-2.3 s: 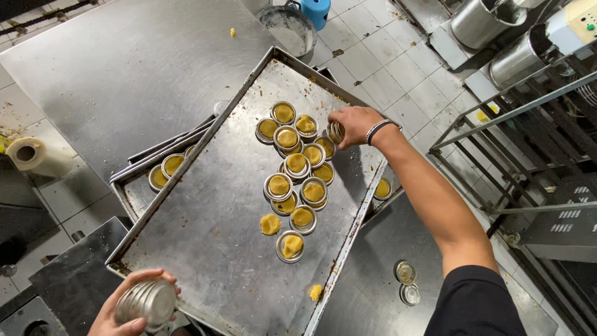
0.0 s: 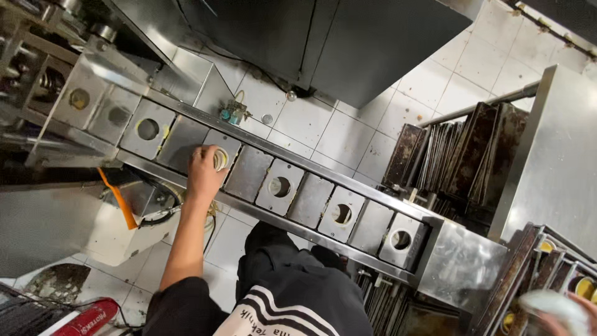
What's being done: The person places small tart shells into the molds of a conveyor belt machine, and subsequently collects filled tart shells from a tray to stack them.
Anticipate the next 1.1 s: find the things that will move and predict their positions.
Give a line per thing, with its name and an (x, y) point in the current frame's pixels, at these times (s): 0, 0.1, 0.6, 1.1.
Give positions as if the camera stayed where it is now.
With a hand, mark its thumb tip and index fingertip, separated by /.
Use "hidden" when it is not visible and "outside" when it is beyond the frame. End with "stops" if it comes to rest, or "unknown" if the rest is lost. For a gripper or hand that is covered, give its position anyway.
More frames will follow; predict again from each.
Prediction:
stack of metal tart tins with dough: (216, 159) (216, 160) (247, 174) (212, 170)
stack of metal tart tins with dough: hidden (469, 278) (321, 196) (337, 208)
left hand: (228, 177)/(218, 154) (233, 176)/(220, 152) (263, 189)/(252, 171) (230, 171)/(212, 161)

